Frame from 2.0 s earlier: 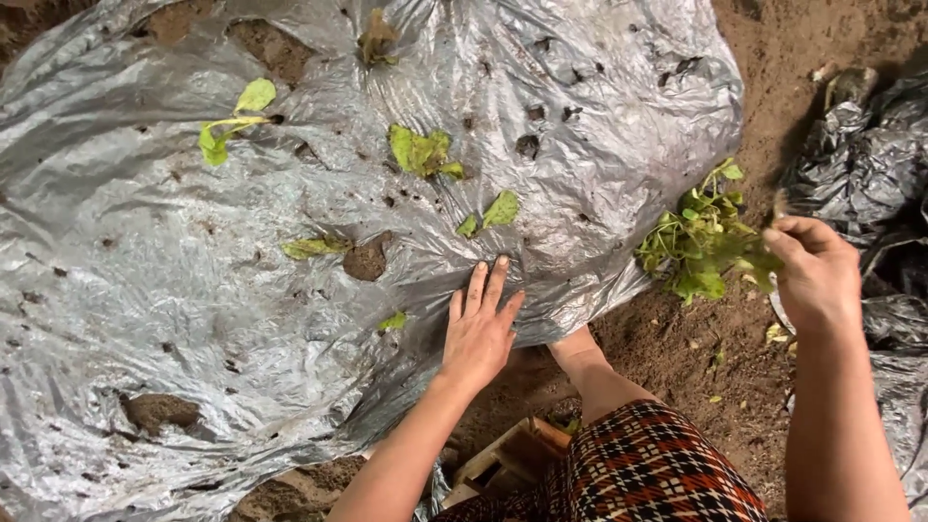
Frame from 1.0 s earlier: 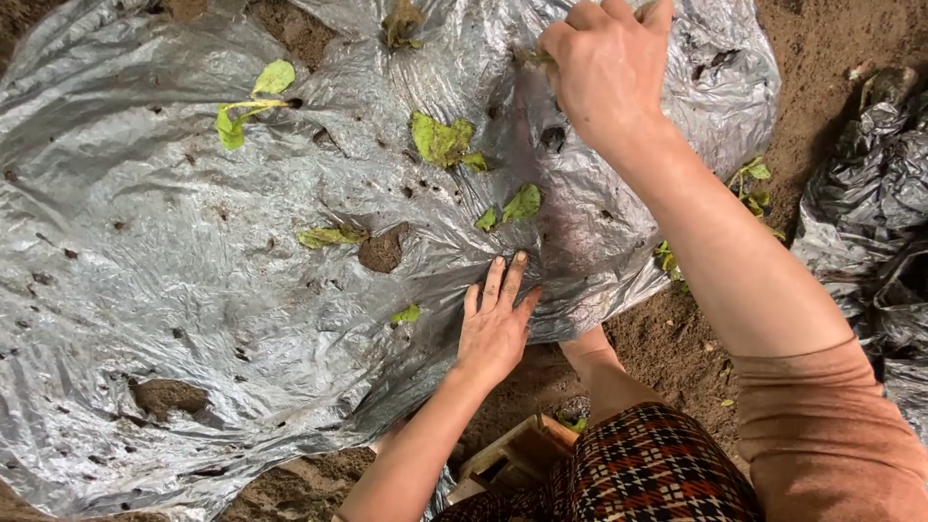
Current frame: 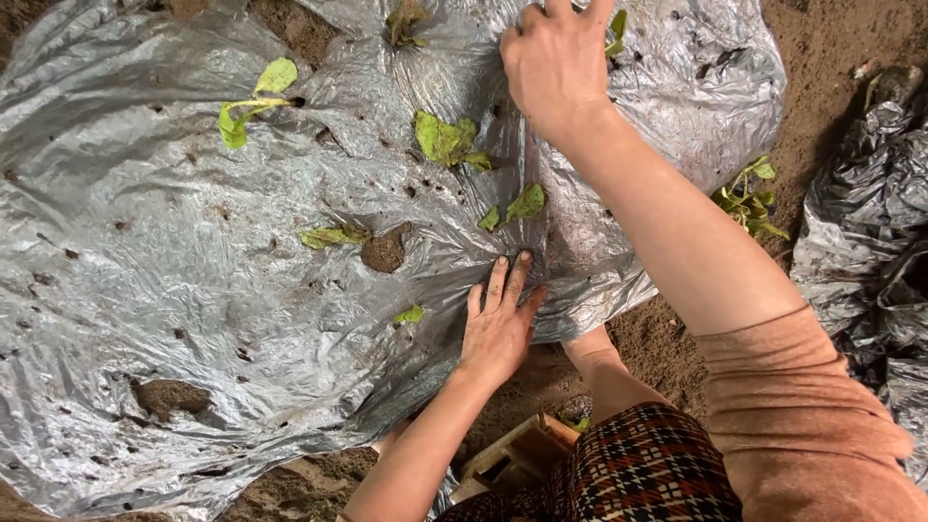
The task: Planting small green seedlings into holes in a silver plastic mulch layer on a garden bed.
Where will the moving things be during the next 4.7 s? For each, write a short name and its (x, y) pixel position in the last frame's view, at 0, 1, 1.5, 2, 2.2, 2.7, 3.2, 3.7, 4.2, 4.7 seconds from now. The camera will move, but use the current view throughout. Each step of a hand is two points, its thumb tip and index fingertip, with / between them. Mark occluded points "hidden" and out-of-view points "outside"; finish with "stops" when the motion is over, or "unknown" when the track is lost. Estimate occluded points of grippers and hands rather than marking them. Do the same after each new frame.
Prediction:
seedling with a large mottled leaf: (615, 32) (558, 49) stops
small thin-stemmed seedling: hidden hidden hidden (783, 219) (772, 225) (715, 218) (665, 253) (600, 322) (627, 300) (633, 216)
left hand: (499, 329)/(546, 291) (525, 331)/(543, 291) (521, 331)/(543, 290) (520, 328)/(541, 290) (518, 326)/(541, 289) (519, 328)/(542, 289) (590, 323)/(596, 279) (594, 300)/(593, 297) (582, 290)/(588, 279) (583, 293)/(595, 257)
right hand: (543, 69)/(538, 66) (734, 245)/(741, 231) (788, 214)/(788, 197) (783, 227)/(789, 215) (767, 234)/(755, 228) (721, 222)/(722, 198) (687, 245)/(675, 236) (611, 322)/(601, 320) (627, 298)/(621, 291) (626, 218)/(631, 204)

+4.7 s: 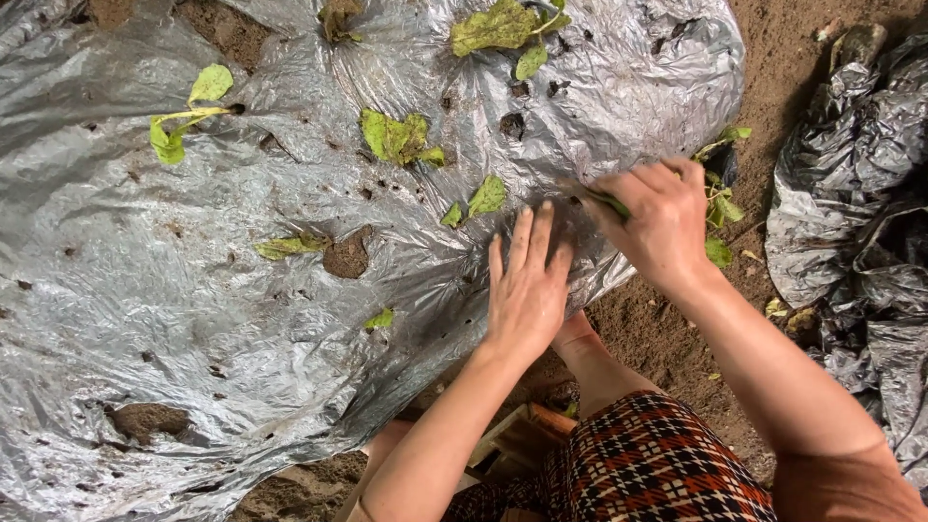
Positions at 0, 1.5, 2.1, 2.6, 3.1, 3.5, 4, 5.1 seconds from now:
small thin-stemmed seedling: (602, 200) (560, 154) (556, 143) (580, 154) (584, 166) (563, 269) (571, 294) (585, 184)
left hand: (557, 283)/(566, 245) (555, 245)/(569, 218) (568, 245)/(565, 231) (560, 252)/(572, 227) (565, 274)/(572, 241) (547, 262)/(548, 238) (540, 274)/(542, 266) (547, 280)/(556, 231)
right hand: (595, 202)/(599, 188) (566, 159)/(573, 143) (574, 145)/(559, 129) (580, 179)/(600, 136) (584, 164)/(604, 149) (573, 270)/(576, 260) (564, 292)/(561, 262) (584, 177)/(588, 174)

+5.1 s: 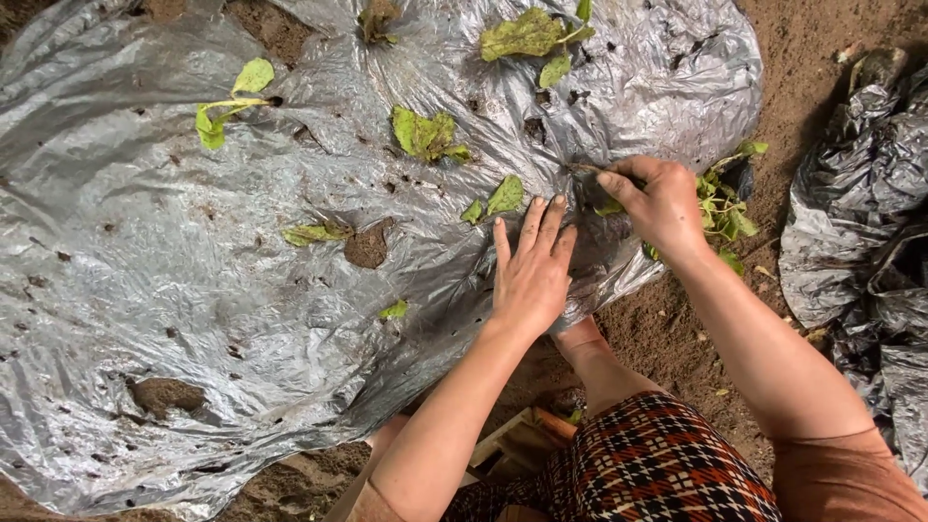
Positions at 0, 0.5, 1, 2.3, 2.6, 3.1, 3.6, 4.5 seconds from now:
small thin-stemmed seedling: (600, 188) (597, 178) (571, 180) hidden (591, 168) stops
wilted yellow-green seedling: hidden hidden hidden hidden hidden (713, 220) (723, 219) (737, 197)
left hand: (559, 281)/(570, 233) (562, 281)/(570, 234) (563, 281)/(573, 236) (564, 279)/(572, 234) (558, 291)/(581, 247) (578, 330)/(599, 297) (524, 384)/(540, 347) (318, 488)/(312, 451)
right hand: (599, 183)/(603, 180) (613, 179)/(617, 168) (586, 177)/(594, 174) (586, 184)/(588, 187) (682, 154)/(688, 133) (715, 230)/(729, 204) (744, 245)/(742, 222) (696, 279)/(728, 262)

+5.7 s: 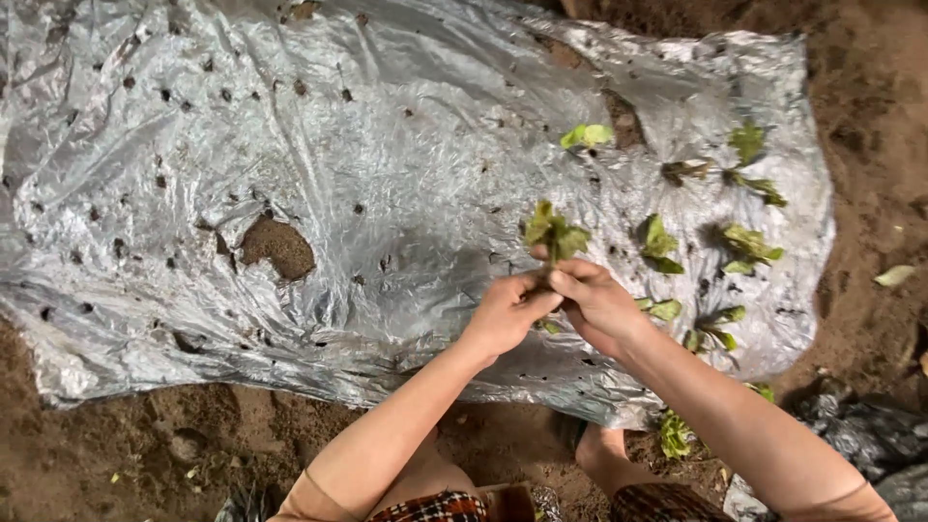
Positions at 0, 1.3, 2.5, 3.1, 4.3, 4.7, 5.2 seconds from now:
wilted yellow-green seedling: (552, 236) (538, 100) (499, 123) stops
leafy seedling with a yellow leaf: hidden hidden hidden hidden (713, 415) (656, 363) (538, 332)
left hand: (555, 293)/(559, 287) (469, 223)/(493, 180) (467, 233)/(493, 187) (489, 284)/(502, 242) (499, 316)/(505, 281) (585, 395)/(588, 359) (530, 391)/(517, 398)
right hand: (549, 268)/(548, 265) (531, 114)/(532, 102) (506, 136)/(513, 130) (719, 290)/(729, 260) (720, 421)/(722, 416) (705, 372)/(692, 371) (579, 358)/(581, 323)

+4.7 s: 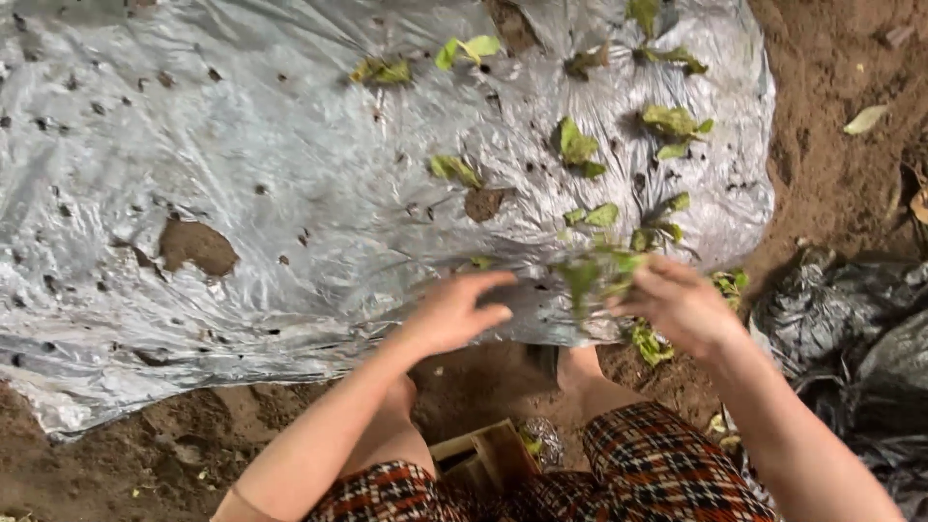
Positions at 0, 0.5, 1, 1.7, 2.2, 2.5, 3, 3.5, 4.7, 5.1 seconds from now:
leafy seedling with a yellow leaf: (597, 276) (473, 273) (463, 253) (454, 269) (469, 258) (469, 258) (469, 258) (469, 258) (439, 203) (399, 168)
left hand: (507, 322)/(512, 286) (466, 332)/(459, 341) (430, 268)/(441, 261) (367, 215)/(348, 176) (388, 227)/(385, 177) (389, 231)/(391, 177) (383, 230)/(394, 185) (385, 237)/(393, 181) (402, 229)/(402, 215) (388, 252)/(384, 210)
right hand: (636, 272)/(624, 274) (503, 287)/(498, 252) (447, 275)/(448, 259) (445, 280)/(442, 265) (412, 209)/(408, 195) (393, 171)/(397, 162) (396, 163)/(398, 161) (391, 171)/(393, 159) (430, 215)/(434, 202) (400, 173)/(398, 162)

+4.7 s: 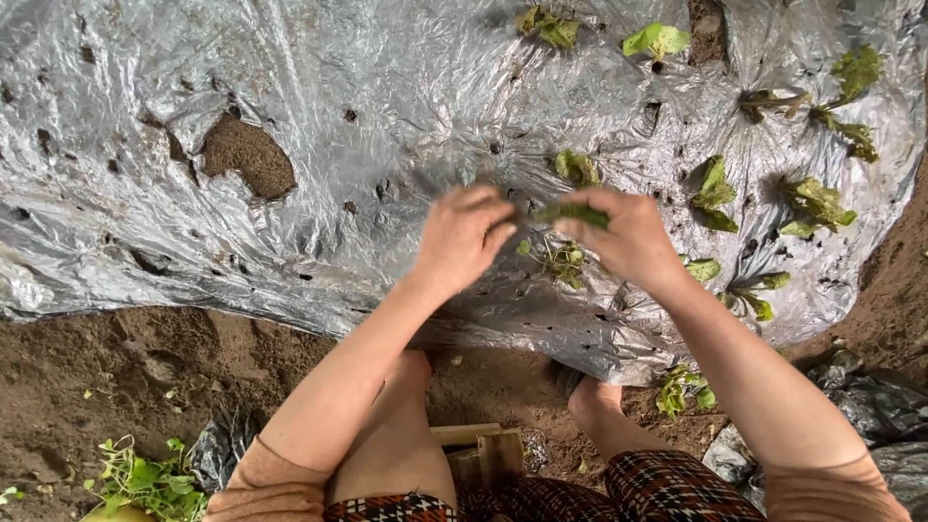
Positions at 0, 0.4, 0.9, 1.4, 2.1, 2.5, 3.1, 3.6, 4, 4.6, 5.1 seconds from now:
leafy seedling with a yellow leaf: (566, 215) (519, 150) (498, 144) (498, 148) (518, 124) (510, 132) stops
limp green seedling: hidden hidden hidden hidden hidden hidden hidden (706, 405) (702, 415) (649, 359) (605, 324)
left hand: (510, 226)/(514, 210) (469, 238)/(485, 191) (455, 232)/(487, 186) (442, 235)/(489, 184) (448, 240)/(487, 203) (477, 264)/(492, 231) (518, 265)/(547, 246) (611, 276)/(609, 272) (710, 418)/(764, 377) (624, 345)/(632, 334) (565, 327)/(570, 311)
right hand: (556, 227)/(559, 211) (522, 157)/(524, 143) (509, 140)/(519, 145) (542, 158)/(532, 148) (521, 157)/(509, 148) (567, 252)/(567, 259) (739, 389)/(744, 379) (689, 420)/(708, 397) (708, 427)/(707, 418) (669, 348)/(664, 348) (631, 312)/(616, 293)

